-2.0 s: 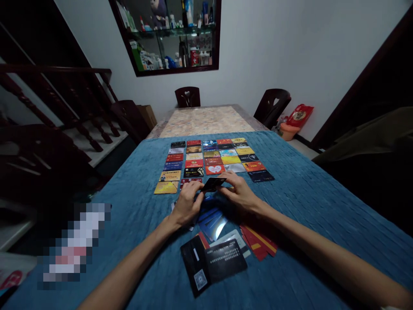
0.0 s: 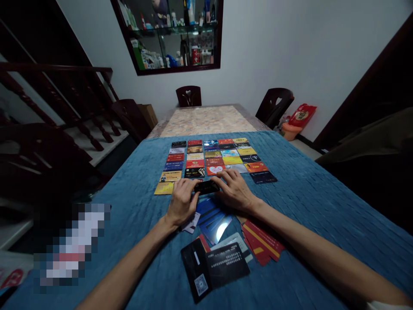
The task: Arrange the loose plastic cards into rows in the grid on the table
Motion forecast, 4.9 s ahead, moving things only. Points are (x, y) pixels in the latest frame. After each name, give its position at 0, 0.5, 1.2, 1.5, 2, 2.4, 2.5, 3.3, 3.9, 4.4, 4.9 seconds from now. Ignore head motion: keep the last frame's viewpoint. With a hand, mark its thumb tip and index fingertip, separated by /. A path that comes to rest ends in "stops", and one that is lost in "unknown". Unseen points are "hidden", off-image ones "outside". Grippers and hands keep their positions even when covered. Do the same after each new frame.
black VIP card with white back: (206, 187) (207, 189) (202, 180) (198, 172) stops
left hand: (197, 191)/(201, 183) (197, 196)/(202, 179) (192, 189)/(196, 176) (188, 178)/(192, 171) (186, 175)/(190, 171) (187, 177)/(190, 173) (187, 177)/(190, 173) (188, 177)/(190, 174) (187, 177)/(191, 174) (188, 177)/(190, 174) (192, 181)/(194, 180)
right hand: (215, 188)/(209, 180) (214, 193)/(210, 180) (213, 188)/(206, 174) (206, 178)/(202, 169) (203, 176)/(200, 168) (202, 178)/(201, 172) (202, 179)/(201, 172) (202, 178)/(201, 172) (203, 177)/(201, 172) (204, 177)/(201, 173) (207, 180)/(203, 174)

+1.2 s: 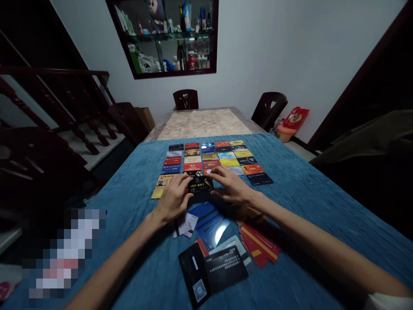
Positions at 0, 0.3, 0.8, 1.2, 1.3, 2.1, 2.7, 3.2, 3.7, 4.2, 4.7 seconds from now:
black VIP card with white back: (200, 183) (196, 175) stops
dark blue card: (201, 210) (201, 210) (201, 210) (201, 210) (201, 210) (201, 210) (201, 210) (201, 210) (201, 210) (201, 210) (210, 208)
left hand: (189, 192)/(194, 179) (185, 181)/(190, 175) (184, 179)/(188, 175) (185, 180)/(188, 176) (185, 181)/(188, 176) (186, 180)/(188, 177) (185, 180)/(188, 177) (186, 180)/(188, 177) (190, 184)/(192, 183) (201, 212)/(202, 209) (210, 219)/(209, 214)
right hand: (211, 191)/(204, 177) (204, 181)/(200, 172) (201, 179)/(198, 171) (200, 181)/(198, 175) (200, 181)/(199, 175) (200, 181)/(199, 175) (201, 180)/(199, 175) (202, 180)/(199, 176) (205, 183)/(200, 177) (210, 215)/(204, 207) (215, 215)/(210, 204)

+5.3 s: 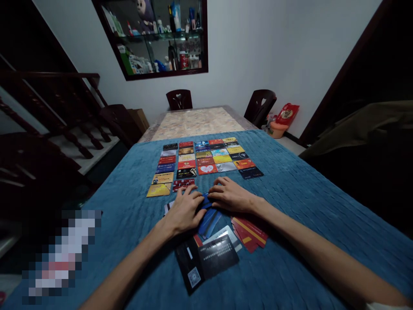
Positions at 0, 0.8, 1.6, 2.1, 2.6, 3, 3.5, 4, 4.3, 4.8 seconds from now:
dark blue card: (206, 201) (203, 194) (202, 192) (202, 190) (199, 190) (195, 185) (186, 180) (172, 173) (166, 169) (166, 168)
left hand: (206, 210)/(206, 204) (193, 196)/(199, 197) (192, 194)/(197, 191) (190, 192)/(195, 189) (188, 190)/(193, 188) (183, 187)/(188, 181) (177, 190)/(179, 173) (162, 180)/(167, 167) (157, 176)/(162, 166) (158, 174)/(162, 166)
right hand: (210, 206)/(208, 199) (214, 187)/(208, 188) (214, 189)/(206, 186) (212, 190)/(204, 184) (210, 189)/(200, 184) (204, 187)/(196, 179) (195, 186)/(187, 173) (179, 179)/(175, 168) (174, 175)/(171, 165) (172, 172)/(172, 165)

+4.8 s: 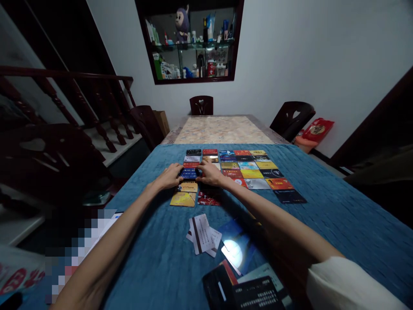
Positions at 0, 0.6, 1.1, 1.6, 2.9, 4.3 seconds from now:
dark blue card: (189, 173) (190, 174) (190, 174) (190, 175) (200, 178) (200, 178)
black card with QR code: (219, 290) (219, 290) (219, 290) (219, 290) (219, 290) (223, 308)
left hand: (181, 178)/(186, 170) (183, 178)/(188, 172) (182, 178)/(186, 175) (182, 177)/(184, 176) (191, 179)/(194, 177) outside/(250, 293)
right hand: (196, 179)/(196, 171) (196, 179)/(196, 173) (196, 179)/(196, 174) (197, 179)/(196, 174) (220, 187)/(219, 188) outside/(252, 272)

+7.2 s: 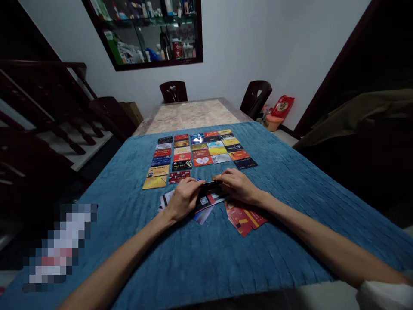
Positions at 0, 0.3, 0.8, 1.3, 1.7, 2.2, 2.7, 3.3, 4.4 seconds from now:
black card with white text: (210, 186) (209, 186) (207, 183) (204, 183) (201, 178) (194, 172) (180, 164) (167, 150) (161, 137)
left hand: (199, 189)/(207, 183) (199, 187)/(206, 183) (194, 185)/(203, 181) (193, 184)/(202, 178) (191, 181)/(198, 172) (189, 184)/(194, 168) (178, 176)/(183, 160) (164, 161)/(168, 149) (158, 145)/(161, 139)
right hand: (221, 183)/(213, 181) (220, 183)/(212, 180) (219, 183)/(211, 177) (219, 181)/(210, 176) (217, 180)/(206, 172) (208, 177)/(198, 167) (195, 172)/(187, 160) (181, 157)/(174, 148) (173, 142)/(169, 137)

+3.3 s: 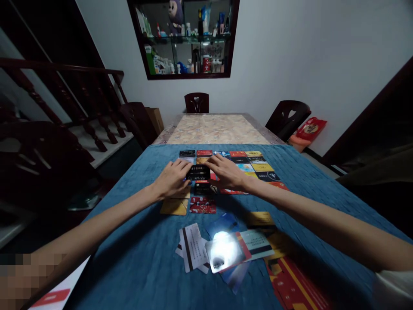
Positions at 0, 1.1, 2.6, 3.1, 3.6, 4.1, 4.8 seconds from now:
black card with white text: (199, 173) (187, 151) stops
left hand: (188, 180)/(194, 167) (181, 157)/(184, 151) (180, 157)/(185, 154) (180, 157)/(186, 150) (193, 161)/(197, 158) (213, 186)/(217, 185) (223, 229)/(224, 220)
right hand: (208, 179)/(202, 167) (196, 155)/(193, 150) (194, 157)/(192, 151) (202, 153)/(199, 150) (210, 160)/(209, 161) (221, 186)/(219, 186) (233, 225)/(224, 219)

